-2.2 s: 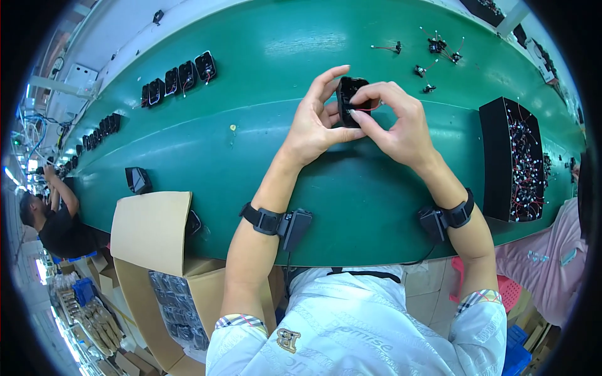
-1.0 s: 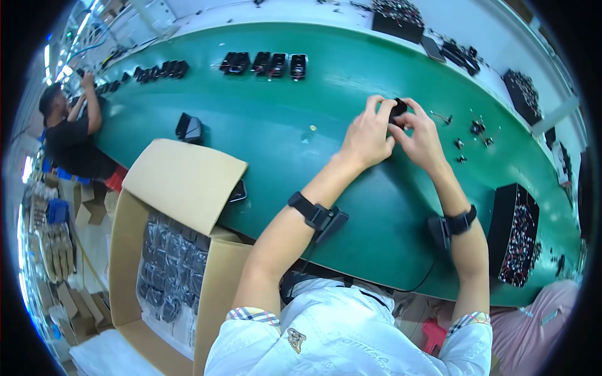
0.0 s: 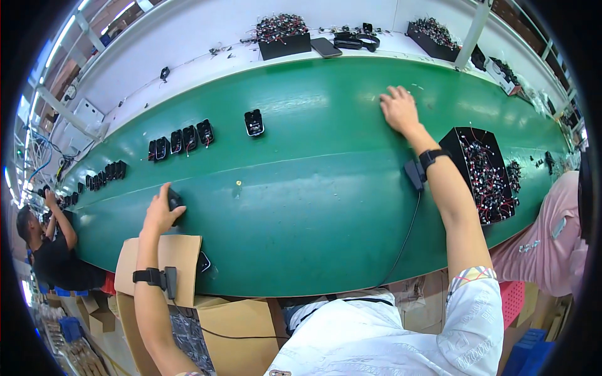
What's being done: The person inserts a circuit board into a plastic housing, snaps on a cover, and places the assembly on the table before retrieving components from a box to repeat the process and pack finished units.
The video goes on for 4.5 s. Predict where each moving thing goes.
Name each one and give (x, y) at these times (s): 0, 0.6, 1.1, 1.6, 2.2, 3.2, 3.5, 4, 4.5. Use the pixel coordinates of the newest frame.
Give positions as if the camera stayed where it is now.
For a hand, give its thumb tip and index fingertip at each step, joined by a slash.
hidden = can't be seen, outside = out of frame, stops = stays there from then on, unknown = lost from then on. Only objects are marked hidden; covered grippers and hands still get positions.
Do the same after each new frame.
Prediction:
black plastic housing: (175, 200) (313, 165) (283, 169) (285, 170) (283, 173) (324, 191) (319, 186) (338, 185) (341, 187)
small wired circuit board: hidden hidden hidden (421, 92) (378, 85) (351, 173) (341, 182) (342, 186) (349, 180)
bunch of wired circuit boards: (403, 109) (412, 112) (379, 90) (437, 96) (483, 106) stops
left hand: (184, 210)/(169, 183) (315, 180)/(322, 148) (299, 176)/(279, 147) (298, 179)/(281, 149) (296, 181)/(279, 150) (334, 201)/(321, 173) (326, 194)/(315, 170) (342, 197)/(331, 169) (344, 207)/(334, 175)
right hand: (386, 105)/(386, 96) (407, 99)/(418, 92) (378, 91)/(381, 87) (466, 84)/(468, 83) (377, 90)/(376, 84) (353, 169)/(351, 168) (344, 184)/(342, 178) (347, 186)/(347, 181) (353, 181)/(354, 177)

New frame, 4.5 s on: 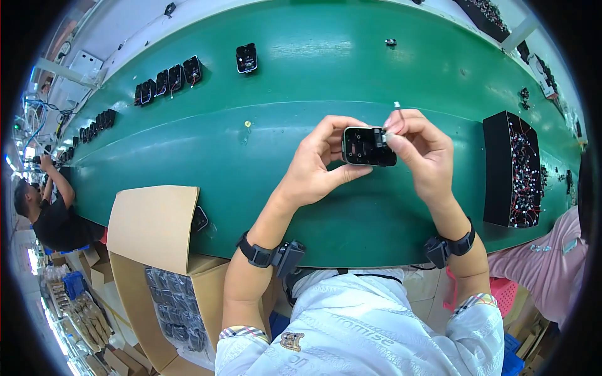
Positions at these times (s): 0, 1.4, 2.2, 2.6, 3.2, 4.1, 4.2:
black plastic housing: (369, 147) (372, 152) (362, 133) (358, 138) (327, 58) (277, 48) (277, 48)
black plastic housing: (306, 124) (306, 124) hidden hidden (340, 134) (324, 118) (324, 119)
small wired circuit board: (380, 138) (372, 153) (357, 141) hidden hidden hidden hidden
small wired circuit board: (390, 42) (390, 42) (390, 42) (390, 42) (378, 41) (371, 40) (371, 41)
left hand: (369, 173)/(362, 129) (378, 172)/(371, 134) (360, 151)/(349, 123) (370, 158)/(366, 119) (359, 150)/(327, 98) (336, 127)/(318, 105) (335, 127)/(317, 105)
right hand: (387, 142)/(389, 136) (379, 154)/(387, 149) (357, 178)/(362, 143) (383, 155)/(375, 151) (342, 80)/(342, 63) (371, 44)/(373, 28) (372, 45)/(372, 30)

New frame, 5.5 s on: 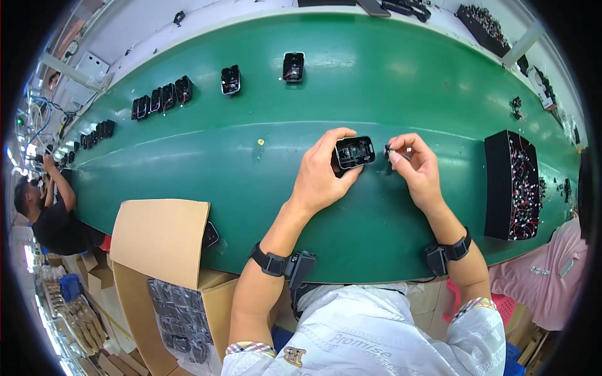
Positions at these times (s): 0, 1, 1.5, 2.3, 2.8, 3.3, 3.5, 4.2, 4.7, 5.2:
black plastic housing: (355, 152) (360, 158) (362, 163) (370, 186) (365, 193) (374, 153) (339, 79) (280, 70) stops
small wired circuit board: (388, 152) (380, 159) (387, 163) (378, 202) (366, 203) hidden hidden hidden hidden hidden
bunch of wired circuit boards: (516, 105) (516, 105) (516, 105) (516, 105) (516, 105) (516, 105) (516, 105) (516, 105) (513, 92) (505, 96)
left hand: (357, 165)/(349, 135) (363, 178)/(361, 143) (364, 187)/(365, 153) (362, 208)/(379, 167) (348, 213)/(372, 155) (363, 160)/(359, 129) (317, 131)/(308, 118) (313, 140)/(308, 125) (311, 150)/(308, 139) (301, 152)/(303, 147)
right hand: (389, 154)/(391, 146) (390, 165)/(386, 159) (395, 171)/(400, 162) (382, 203)/(385, 197) (373, 215)/(375, 198) (372, 178)/(380, 157) (339, 103)/(345, 88) (343, 71)/(346, 52) (497, 113)/(500, 112) (497, 96)/(502, 90)

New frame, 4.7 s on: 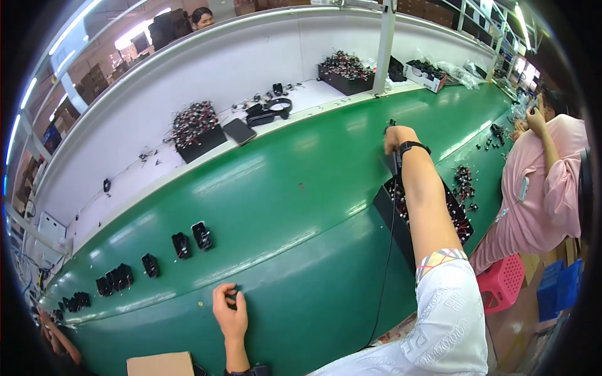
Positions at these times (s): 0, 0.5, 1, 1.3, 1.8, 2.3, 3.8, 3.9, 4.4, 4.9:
bunch of wired circuit boards: (391, 124) (390, 130) (370, 139) (435, 116) (454, 98) (454, 98) hidden hidden hidden hidden
left hand: (239, 294)/(233, 287) (233, 297)/(232, 294) (231, 296)/(229, 291) (233, 295)/(230, 291) (232, 295)/(229, 291) (233, 291)/(233, 290) outside outside outside unknown
right hand: (391, 150)/(395, 145) (386, 132)/(389, 121) (360, 145)/(361, 150) (428, 110)/(439, 109) (368, 150)/(374, 142) (346, 178)/(350, 177) (250, 250)/(249, 248) (248, 251)/(247, 248) (250, 253)/(250, 251) (251, 254)/(251, 252)

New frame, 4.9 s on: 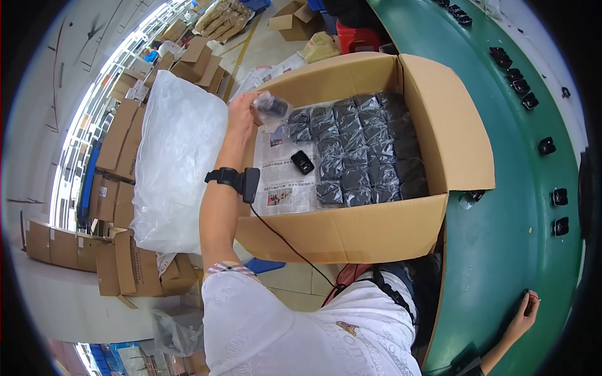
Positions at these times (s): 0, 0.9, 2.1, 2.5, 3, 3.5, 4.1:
clear plastic bags: (269, 108) (286, 110) (286, 128) (298, 133) (310, 106) (288, 135) (389, 77)
black plastic housing: (275, 106) (311, 178) stops
black plastic housing: hidden (298, 106) hidden hidden (352, 133) stops
black plastic housing: hidden hidden (310, 118) (314, 121) (368, 129) stops
left hand: (261, 92)/(268, 93) (276, 103)/(276, 113) (289, 106)/(285, 116) (320, 110)/(309, 103) (288, 83)/(287, 91) (284, 107)/(279, 112) (410, 53)/(415, 49)

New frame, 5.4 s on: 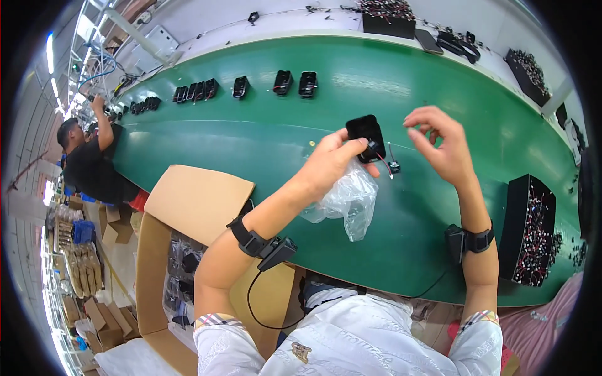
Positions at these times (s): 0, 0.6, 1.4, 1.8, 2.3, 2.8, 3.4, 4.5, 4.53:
black plastic housing: (365, 137) (405, 132) (395, 155) (395, 181) hidden hidden hidden (384, 183) (385, 186)
small wired circuit board: (375, 149) (406, 138) (417, 147) (410, 159) (405, 160) (405, 159) (398, 159) (417, 153) (420, 157)
clear plastic bags: (346, 199) (389, 200) (377, 202) (364, 194) (394, 197) (395, 204) (393, 217) (309, 186) (308, 187)
left hand: (369, 142)/(376, 141) (390, 130)/(396, 136) (392, 154)/(388, 163) (381, 143)/(375, 144) (397, 165)/(395, 175) (387, 153)/(393, 173) (385, 154)/(406, 169) (385, 210)/(367, 175) (384, 212)/(364, 177)
right hand: (413, 142)/(411, 133) (416, 151)/(416, 138) (424, 151)/(425, 131) (422, 165)/(428, 131) (419, 155)/(408, 151) (414, 180)/(405, 146) (413, 171)/(402, 149) (424, 154)/(423, 150) (426, 156)/(425, 152)

